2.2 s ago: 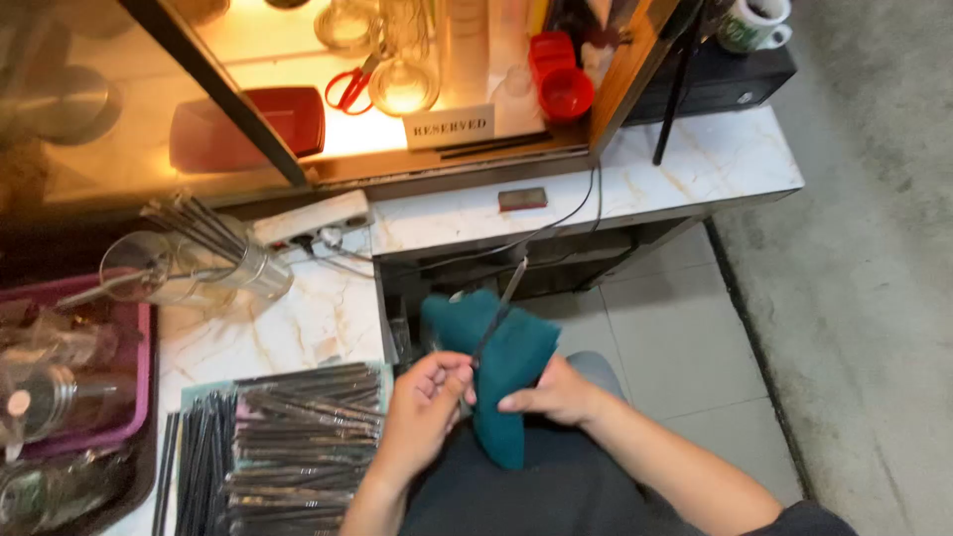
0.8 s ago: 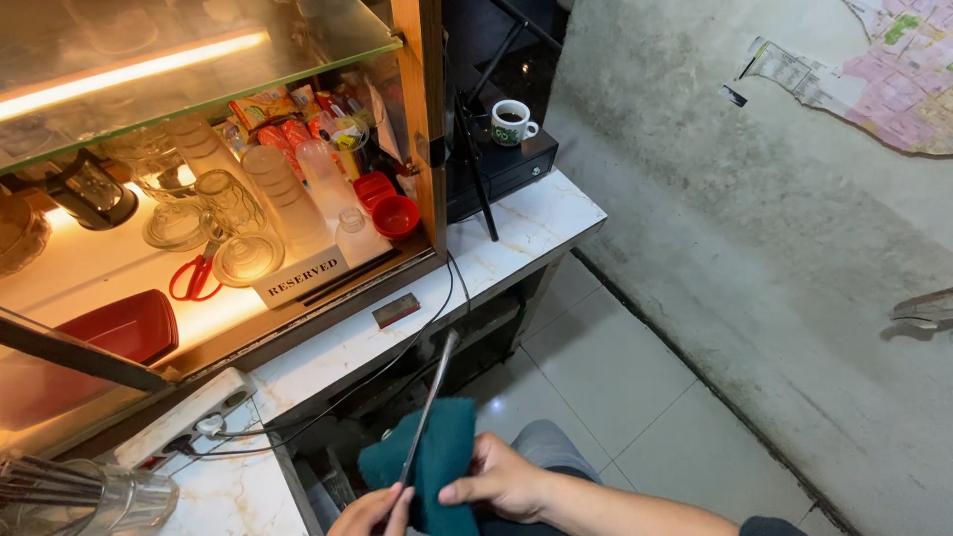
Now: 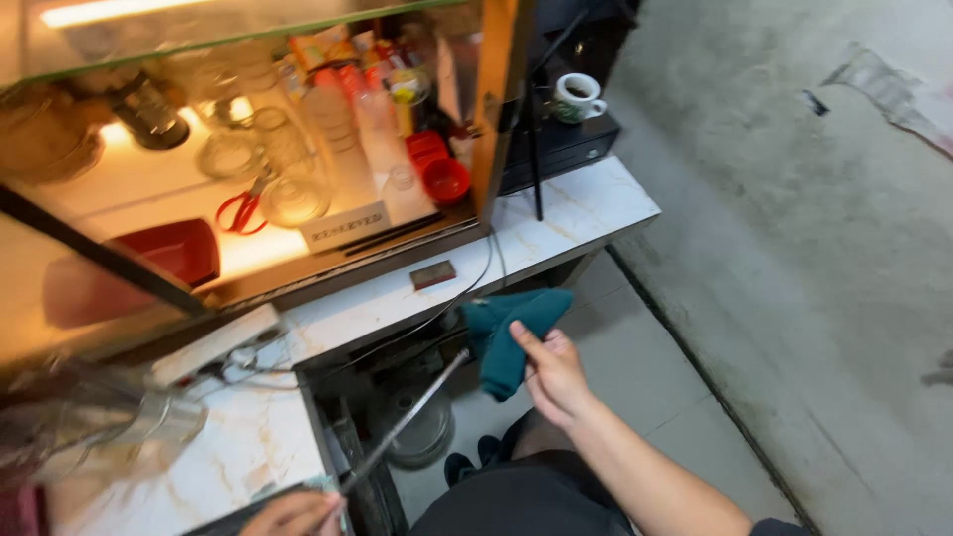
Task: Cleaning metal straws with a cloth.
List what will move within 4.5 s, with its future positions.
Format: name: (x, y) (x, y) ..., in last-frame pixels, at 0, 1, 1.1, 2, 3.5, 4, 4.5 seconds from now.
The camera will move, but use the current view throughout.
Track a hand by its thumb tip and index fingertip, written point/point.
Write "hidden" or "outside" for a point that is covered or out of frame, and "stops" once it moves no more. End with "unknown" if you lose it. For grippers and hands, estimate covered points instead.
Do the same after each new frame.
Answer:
teal cloth: (509, 331) (474, 377) (485, 382) (491, 386) (488, 390) (585, 316) (572, 291)
metal straw: hidden hidden hidden hidden (511, 351) (524, 366) (590, 273)
right hand: (519, 328)/(515, 323) (490, 378)/(482, 372) (503, 371)/(475, 353) (521, 365)/(487, 352) (489, 421)/(478, 391) (597, 327)/(589, 325) (585, 312)/(573, 284)

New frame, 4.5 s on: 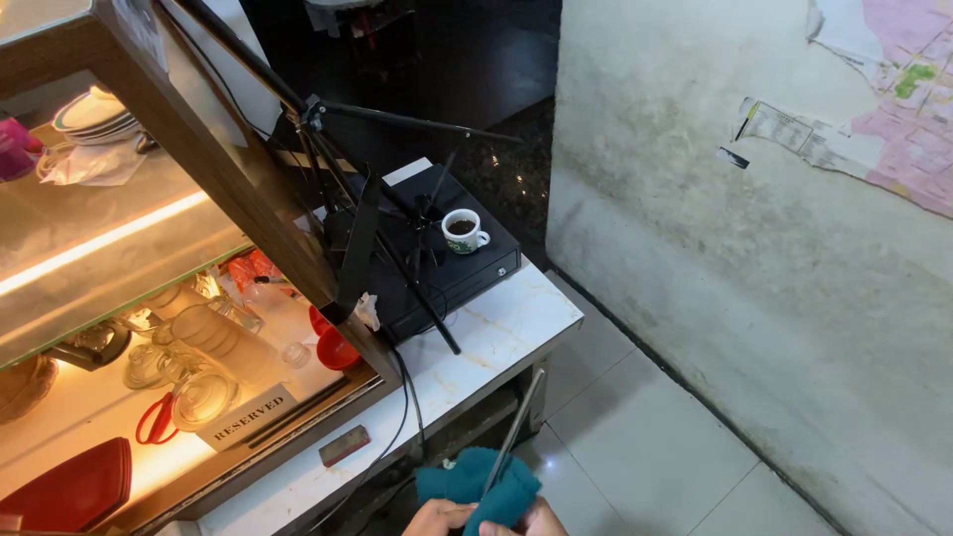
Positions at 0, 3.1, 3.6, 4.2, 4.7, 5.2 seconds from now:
teal cloth: (479, 485) (496, 491) (533, 449) (505, 474) (503, 487) (547, 433)
metal straw: (509, 444) outside (528, 471) (502, 446) (506, 445) (516, 523)
left hand: (466, 523)/(470, 513) outside outside/(495, 528) (484, 528)/(492, 532) (490, 519)/(500, 522) outside
right hand: (489, 518)/(487, 468) (527, 506)/(504, 499) (546, 463)/(534, 450) (525, 494)/(505, 469) (517, 508)/(501, 489) (559, 432)/(545, 426)

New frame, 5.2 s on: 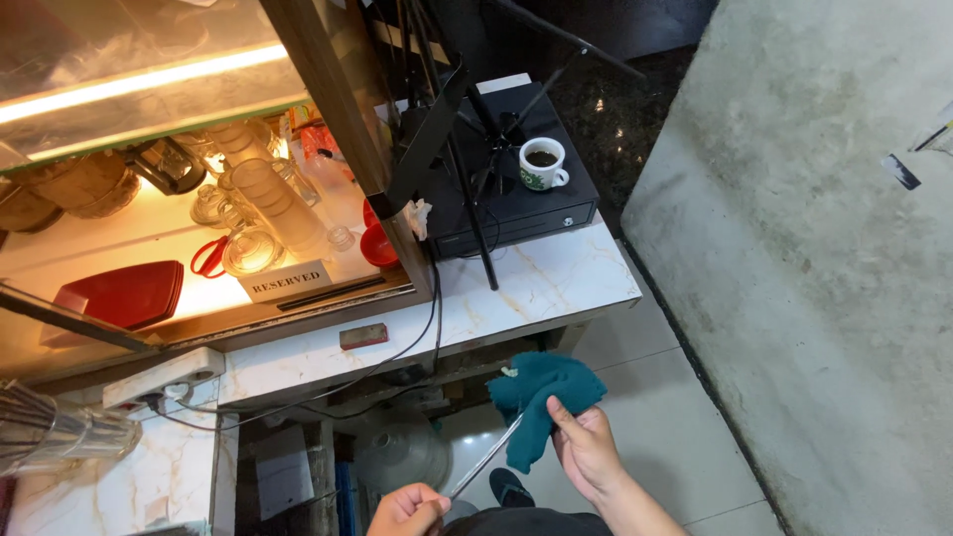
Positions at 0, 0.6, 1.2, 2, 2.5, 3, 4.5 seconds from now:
teal cloth: (542, 395) (441, 466) (362, 408) (335, 476) (306, 506) (271, 530) outside
metal straw: (485, 459) (392, 432) outside outside hidden hidden hidden
metal straw: hidden hidden hidden hidden hidden outside (263, 488)
left hand: (444, 502)/(438, 511) (367, 492)/(362, 488) outside outside outside outside outside
right hand: (554, 399)/(544, 387) (463, 468)/(450, 441) (378, 399)/(374, 406) (349, 488)/(349, 476) (306, 504)/(318, 479) (266, 528)/(283, 496) outside

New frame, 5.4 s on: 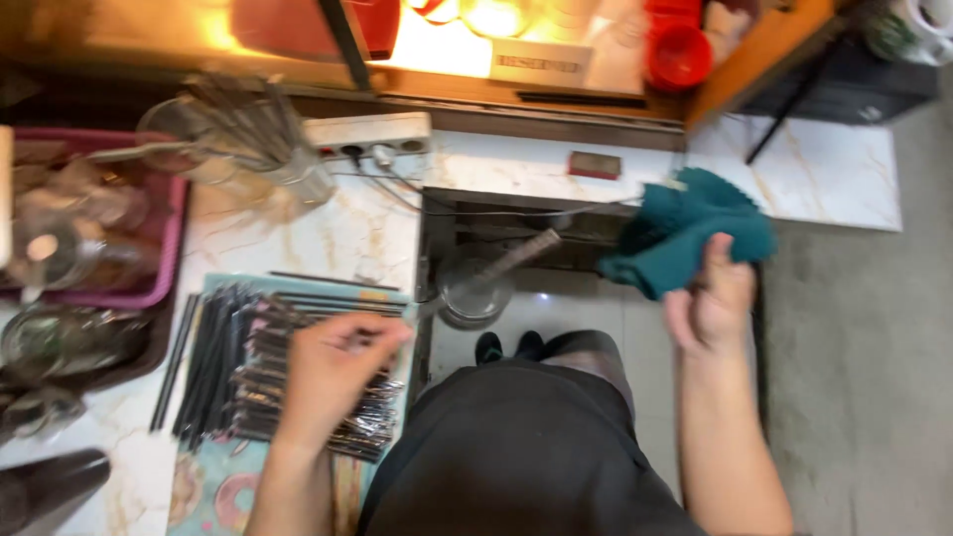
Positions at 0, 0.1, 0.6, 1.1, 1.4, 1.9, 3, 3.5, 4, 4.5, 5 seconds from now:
teal cloth: (688, 231) (686, 241) (619, 263) (607, 285) (588, 282) (515, 305) (661, 207) (520, 300) (503, 366) (509, 359) (514, 354)
metal straw: (474, 280) (354, 267) (175, 158) hidden hidden hidden hidden hidden hidden hidden hidden
metal straw: (335, 280) (335, 280) (335, 280) (326, 277) (330, 277) (549, 273) (538, 309) (531, 263) (462, 317) (94, 163) hidden
left hand: (402, 336)/(404, 330) (301, 313)/(293, 300) (139, 185)/(152, 166) (275, 272)/(289, 267) (287, 277)/(285, 273) (495, 318)/(473, 300) (494, 342)/(478, 321) (512, 333)/(505, 304) (429, 293)/(449, 301) (34, 177)/(56, 157) (261, 269)/(256, 254)
right hand: (724, 236)/(701, 213) (722, 249)/(701, 225) (629, 278)/(627, 276) (633, 298)/(639, 312) (610, 300)/(599, 283) (524, 328)/(519, 305) (696, 205)/(672, 182) (532, 318)/(525, 309) (520, 374)/(503, 357) (528, 362)/(517, 360) (532, 354)/(527, 354)

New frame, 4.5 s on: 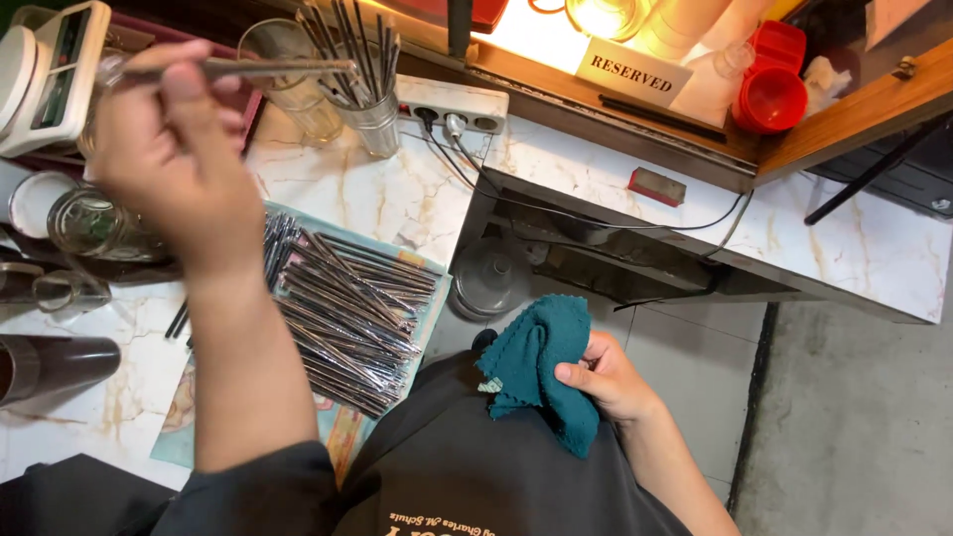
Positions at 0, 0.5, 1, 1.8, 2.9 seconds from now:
teal cloth: (542, 365) (547, 362) (543, 352) (552, 300) (673, 263)
metal straw: hidden hidden hidden (577, 283) (561, 244)
left hand: (182, 67)/(199, 53) (329, 215)/(328, 199) (361, 255)/(367, 253) (524, 316)/(517, 310) (520, 303)/(529, 295)
right hand: (562, 373)/(548, 368) (566, 366)/(559, 365) (558, 361)/(553, 359) (558, 320)/(555, 309) (678, 283)/(663, 280)

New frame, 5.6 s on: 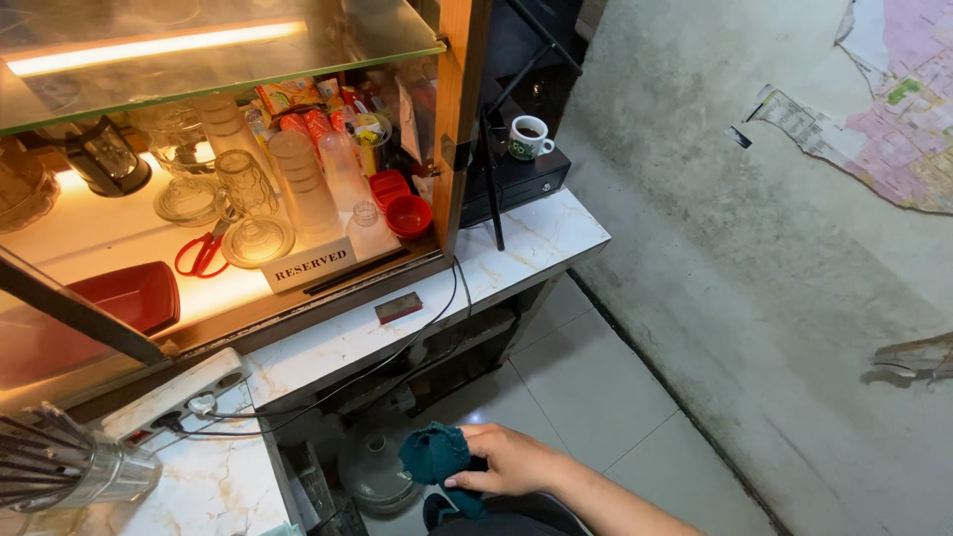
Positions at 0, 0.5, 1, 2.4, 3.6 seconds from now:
teal cloth: (438, 459) (436, 461) (435, 454) (412, 472) (398, 514)
metal straw: hidden hidden (343, 458) (410, 424) outside
right hand: (451, 488)/(443, 475) (452, 491)/(438, 477) (454, 499)/(444, 481) (416, 511)/(404, 490) outside/(404, 525)

